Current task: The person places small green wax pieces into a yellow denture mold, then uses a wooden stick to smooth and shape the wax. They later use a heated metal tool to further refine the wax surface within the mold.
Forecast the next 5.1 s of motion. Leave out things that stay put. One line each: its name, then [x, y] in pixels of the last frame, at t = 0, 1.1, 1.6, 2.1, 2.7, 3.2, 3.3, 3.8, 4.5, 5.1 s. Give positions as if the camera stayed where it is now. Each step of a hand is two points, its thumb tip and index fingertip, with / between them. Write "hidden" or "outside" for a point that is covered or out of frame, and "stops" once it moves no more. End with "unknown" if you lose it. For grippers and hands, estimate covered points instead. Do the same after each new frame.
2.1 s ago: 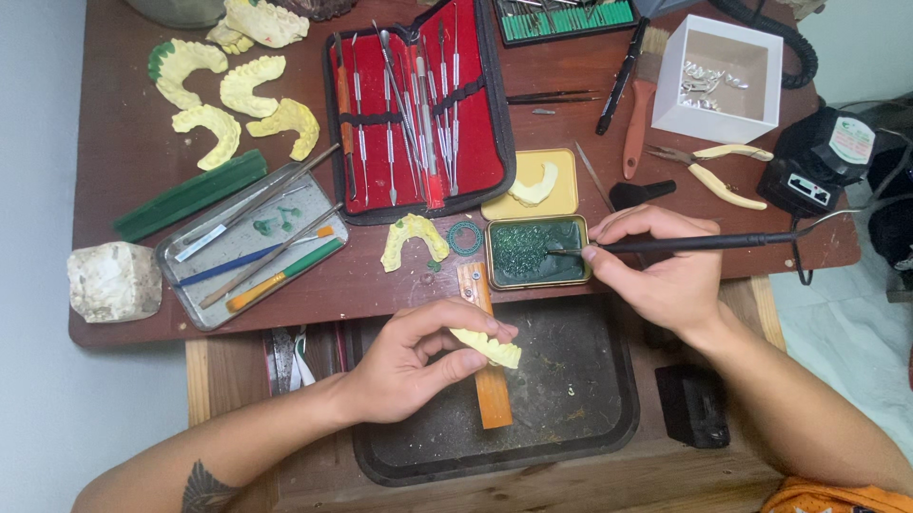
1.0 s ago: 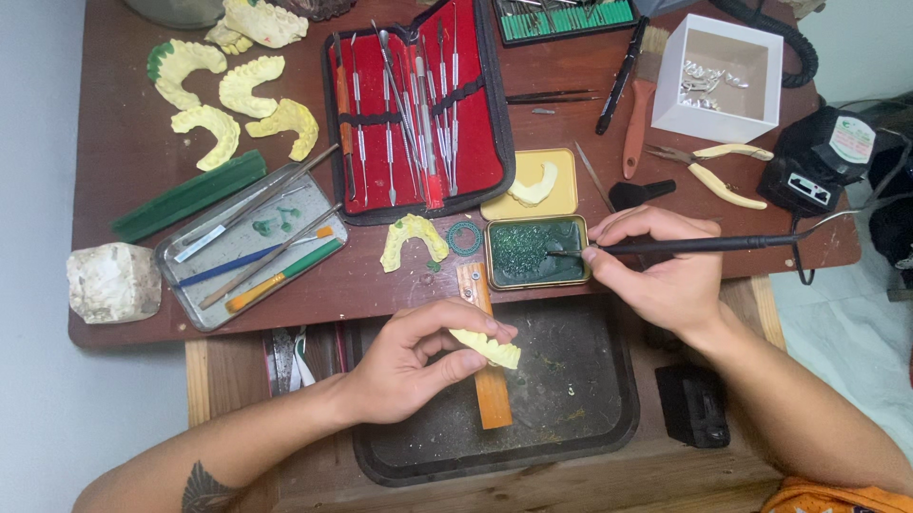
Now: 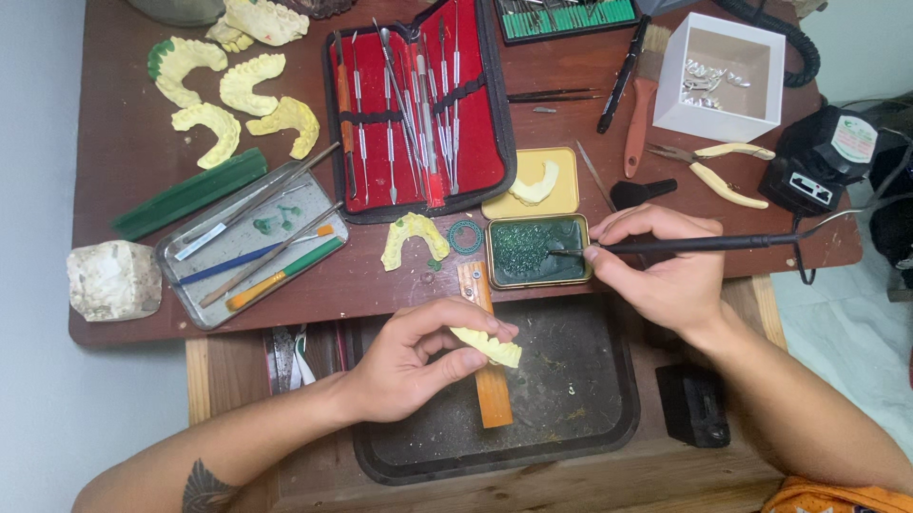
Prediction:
black electric wax pen: [686, 245] [686, 247] [686, 247] [664, 315] [644, 314] [648, 318] [647, 316] [635, 314] stops
left hand: [481, 357]/[498, 330] [481, 357]/[498, 330] [480, 355]/[496, 329] [480, 350]/[496, 326] [484, 360]/[493, 333] [488, 368]/[489, 342] stops
right hand: [587, 245]/[601, 244] [586, 245]/[602, 244] [588, 246]/[604, 247] [595, 347]/[601, 320] [582, 342]/[586, 320] [591, 341]/[596, 320] [589, 340]/[594, 319] [585, 341]/[586, 313] stops

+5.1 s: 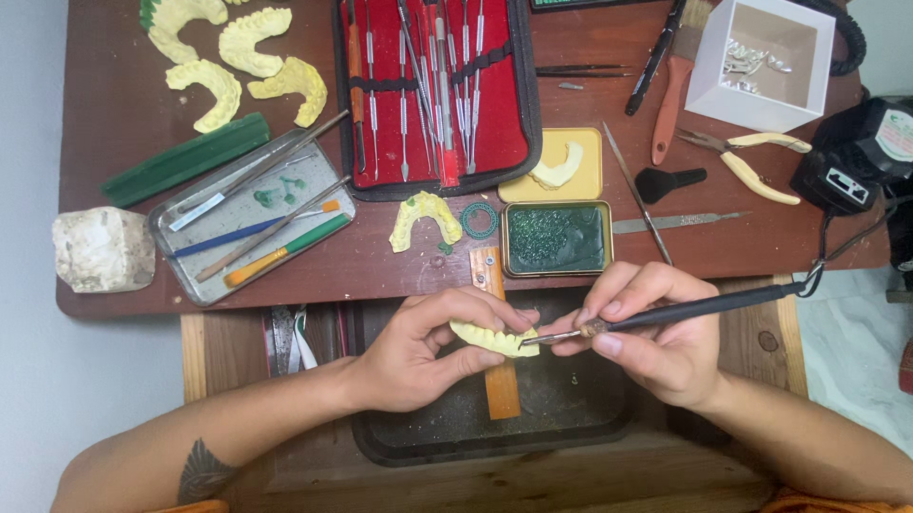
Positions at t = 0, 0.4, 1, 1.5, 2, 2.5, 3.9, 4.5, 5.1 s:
black electric wax pen: [668, 313] [667, 313] [666, 311] [669, 314] [671, 314] [671, 316] [708, 231] stops
left hand: [498, 358]/[501, 331] [500, 360]/[502, 332] [500, 359]/[502, 331] [500, 359]/[502, 330] [498, 358]/[501, 330] [499, 358]/[502, 330] [480, 337]/[485, 301] [505, 377]/[501, 300] [506, 374]/[503, 286]
right hand: [600, 339]/[611, 316] [600, 339]/[611, 316] [600, 336]/[610, 313] [599, 340]/[612, 317] [602, 339]/[615, 316] [601, 343]/[613, 320] [613, 234]/[630, 229] stops

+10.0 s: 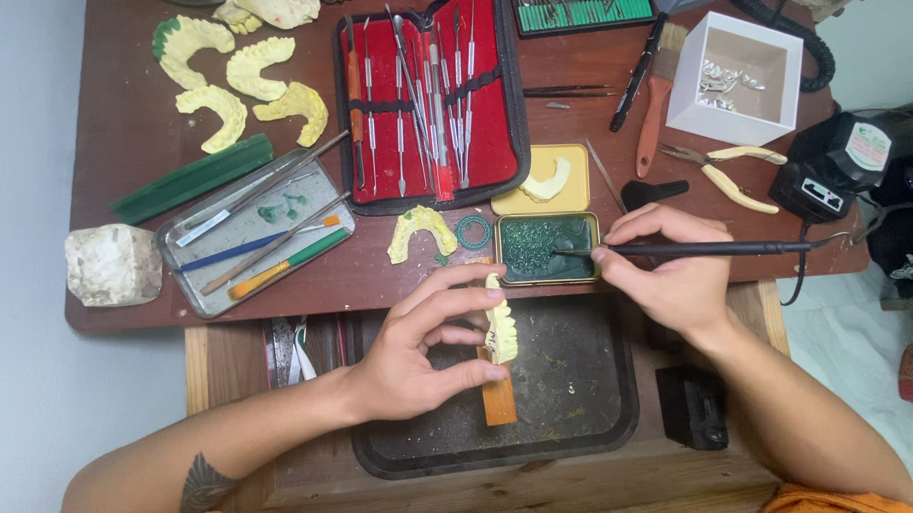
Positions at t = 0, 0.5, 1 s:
black electric wax pen: [686, 249] [688, 250] [679, 326]
right hand: [593, 244]/[610, 243] [596, 246]/[613, 244] [612, 359]/[617, 324]

